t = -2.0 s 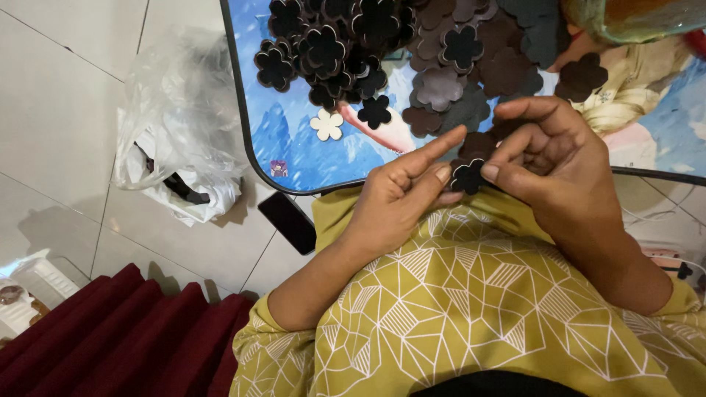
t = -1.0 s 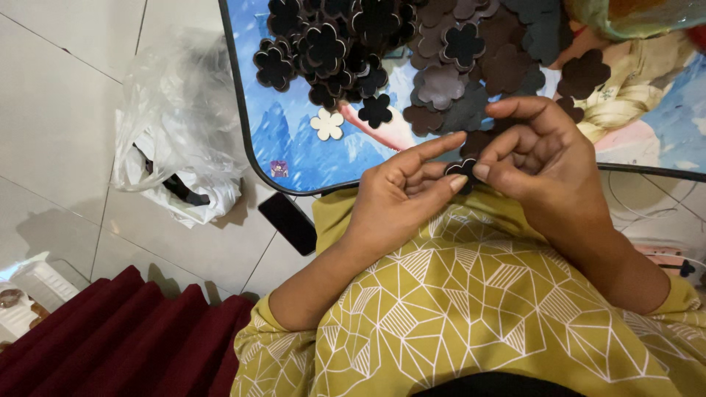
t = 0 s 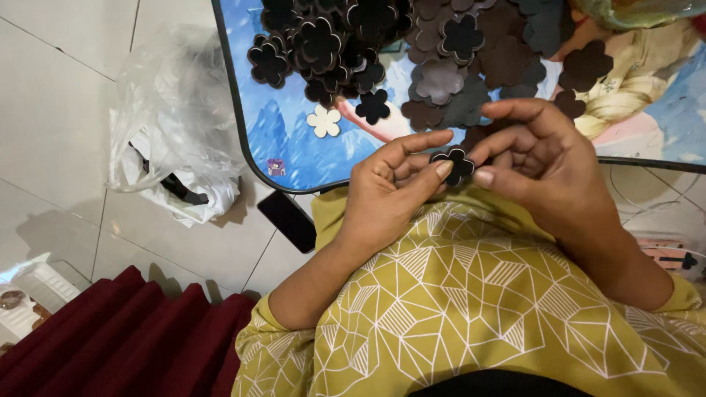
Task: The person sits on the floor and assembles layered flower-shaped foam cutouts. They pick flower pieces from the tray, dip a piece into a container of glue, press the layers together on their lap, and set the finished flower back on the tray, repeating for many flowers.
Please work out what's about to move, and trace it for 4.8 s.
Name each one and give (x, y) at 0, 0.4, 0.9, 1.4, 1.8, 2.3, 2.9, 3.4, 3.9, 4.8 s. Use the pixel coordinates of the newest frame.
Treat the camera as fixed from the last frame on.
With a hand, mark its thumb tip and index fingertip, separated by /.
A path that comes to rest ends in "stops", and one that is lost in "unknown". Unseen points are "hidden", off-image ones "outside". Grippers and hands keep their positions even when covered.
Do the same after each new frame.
layered black and brown foam flower: (453, 165) (454, 167) (455, 166) (461, 166) (464, 168) (469, 167) (468, 159) (473, 166) (467, 159) (485, 152)
left hand: (444, 170)/(446, 136) (445, 171)/(448, 137) (446, 173)/(450, 137) (452, 173)/(454, 134) (459, 178)/(460, 133) (461, 172)/(457, 128) (454, 167)/(449, 128) (464, 165)/(459, 124) (455, 155)/(446, 114) (469, 161)/(465, 115)
right hand: (483, 177)/(489, 114) (479, 179)/(484, 115) (479, 179)/(484, 116) (487, 176)/(490, 113) (495, 166)/(499, 102) (483, 181)/(493, 106) (494, 178)/(510, 89) (480, 188)/(494, 96) (508, 152)/(516, 74) (502, 166)/(525, 74)

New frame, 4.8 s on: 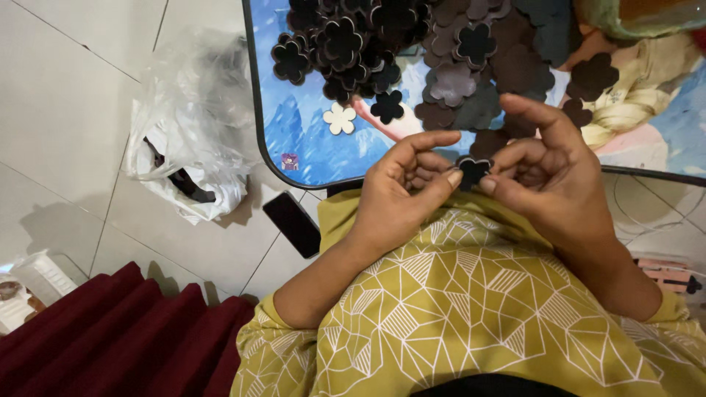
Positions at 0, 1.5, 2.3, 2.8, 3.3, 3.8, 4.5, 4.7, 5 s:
layered black and brown foam flower: (472, 171) (453, 174) hidden hidden hidden hidden hidden hidden hidden
small black flower with white back: (340, 118) (340, 118) (340, 118) (340, 118) (340, 118) (407, 105) (442, 140) (493, 149) (498, 175)
left hand: (457, 179)/(454, 136) (426, 184)/(426, 148) (393, 182)/(385, 160) (366, 168)/(363, 146) (362, 169)/(356, 152) (359, 167)/(357, 143) (378, 155)/(382, 147) (422, 155)/(430, 153) (443, 167)/(448, 159)
right hand: (486, 185)/(509, 102) (480, 175)/(495, 102) (584, 64)/outside (588, 114)/(688, 14) (567, 123)/outside (586, 133)/(685, 20) (574, 200)/(636, 118) (580, 243)/(575, 193) (537, 202)/(516, 196)

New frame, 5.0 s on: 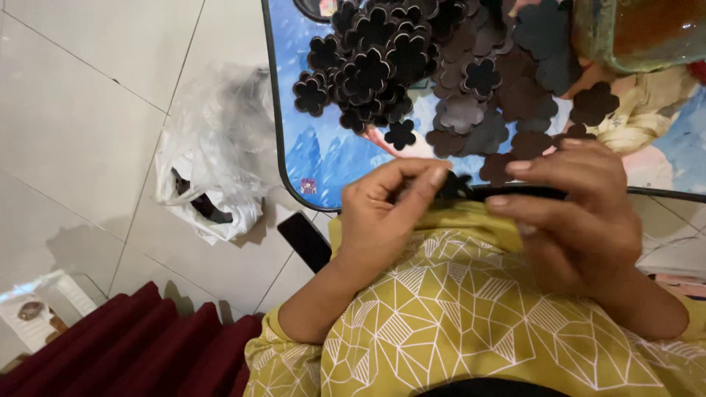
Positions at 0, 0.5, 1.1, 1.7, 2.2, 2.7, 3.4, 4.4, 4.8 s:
small black flower with white back: (453, 185) (449, 186) (454, 195) (451, 196) (457, 203) (522, 165) (535, 163) (504, 193) (520, 196)
brown foam flower cutout: (461, 112) (461, 112) (461, 112) (461, 112) (461, 112) (461, 112) (458, 136) (468, 190) (475, 207)
left hand: (432, 180)/(438, 172) (442, 197)/(431, 148) (443, 194)/(426, 135) (439, 193)/(421, 136) (441, 196)/(431, 141) (449, 138)/(445, 112) (441, 134)/(434, 127) (449, 189)/(461, 151) (455, 202)/(464, 155)
right hand: (521, 211)/(498, 205) (515, 212)/(491, 200) (482, 208)/(459, 188) (463, 221)/(451, 202) (487, 196)/(497, 188) (540, 172)/(578, 141) (554, 165)/(590, 132) (531, 191)/(545, 137) (544, 191)/(554, 131)

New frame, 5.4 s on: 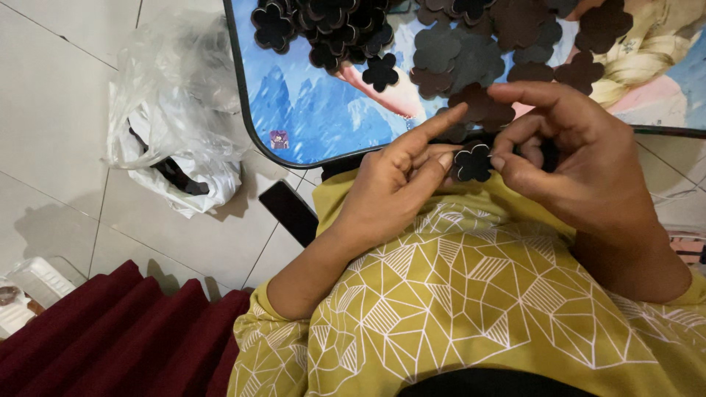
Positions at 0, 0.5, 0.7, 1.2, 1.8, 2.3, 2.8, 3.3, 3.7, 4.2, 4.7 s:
brown foam flower cutout: (468, 163) (465, 165) (465, 165) (466, 161) (461, 158) (465, 163) (468, 162) (473, 160) (477, 162) (478, 158) (475, 150)
left hand: (448, 159)/(460, 107) (445, 159)/(458, 107) (445, 158)/(457, 108) (462, 172)/(455, 106) (451, 163)/(445, 103) (458, 166)/(453, 107) (459, 168)/(456, 107) (462, 173)/(455, 107) (466, 176)/(455, 102) (464, 170)/(449, 94) (464, 164)/(452, 93)
right hand: (502, 165)/(499, 92) (498, 163)/(492, 93) (495, 163)/(491, 94) (491, 163)/(488, 92) (503, 159)/(509, 90) (494, 169)/(499, 99) (494, 167)/(500, 98) (501, 164)/(506, 95) (496, 180)/(507, 98) (495, 156)/(509, 92) (486, 163)/(505, 81)

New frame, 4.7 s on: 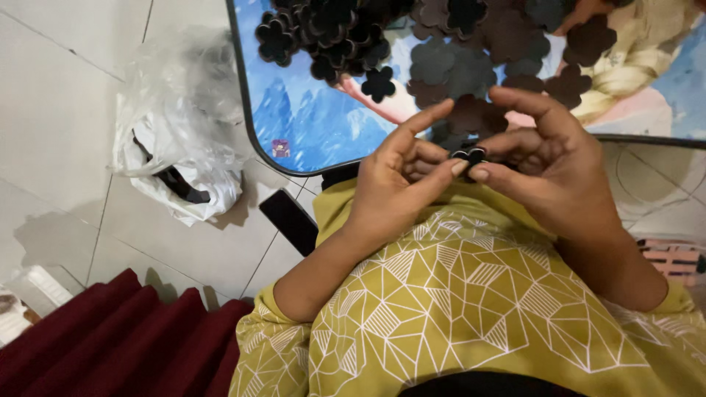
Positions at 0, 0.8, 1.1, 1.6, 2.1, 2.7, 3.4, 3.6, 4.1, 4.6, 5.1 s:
small black flower with white back: (470, 159) (379, 108) (358, 101) (322, 88) stops
small black flower with white back: (378, 84) (378, 84) (378, 84) (378, 84) (378, 84) (382, 99) (448, 179) (453, 183) (451, 182) (464, 204) (561, 135)
brown foam flower cutout: (470, 159) (379, 108) (358, 101) (322, 88) stops
left hand: (460, 172)/(446, 105) (382, 112)/(348, 55) (354, 103)/(333, 65) (387, 129)/(378, 101) (379, 122)/(373, 100) (374, 122)/(369, 113) (424, 173)/(427, 173) (427, 176)/(430, 178) (429, 173)/(431, 175) (440, 186)/(446, 189) (456, 146)/(448, 117)
right hand: (480, 171)/(497, 93) (502, 146)/(554, 54) (561, 100)/(611, 43) (567, 49)/outside (584, 53)/outside (607, 164)/(638, 83) (471, 214)/(456, 188) (472, 209)/(450, 186) (483, 205)/(464, 187) (491, 194)/(533, 156) (587, 152)/(655, 107)

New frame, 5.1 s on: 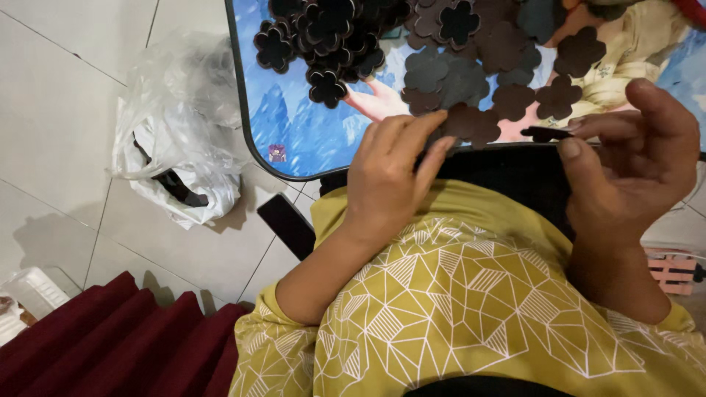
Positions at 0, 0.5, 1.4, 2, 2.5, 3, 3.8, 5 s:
small black flower with white back: (546, 133) (495, 182) (467, 176) (485, 178) (460, 179) (455, 175) (451, 172) (455, 151)
brown foam flower cutout: (463, 121) (469, 122) (447, 117) (447, 178) (449, 175) (448, 175) (449, 172) (455, 151)
left hand: (448, 142)/(440, 115) (447, 121)/(444, 110) (433, 118)/(426, 114) (433, 168)/(448, 140) (431, 172)/(442, 130) (430, 169)/(436, 125) (443, 181)/(435, 126) (447, 154)/(441, 104)
right hand: (571, 149)/(631, 107) (517, 182)/(544, 123) (485, 176)/(492, 119) (512, 174)/(521, 128) (490, 177)/(499, 127) (485, 173)/(497, 123) (475, 173)/(489, 124) (479, 155)/(487, 103)

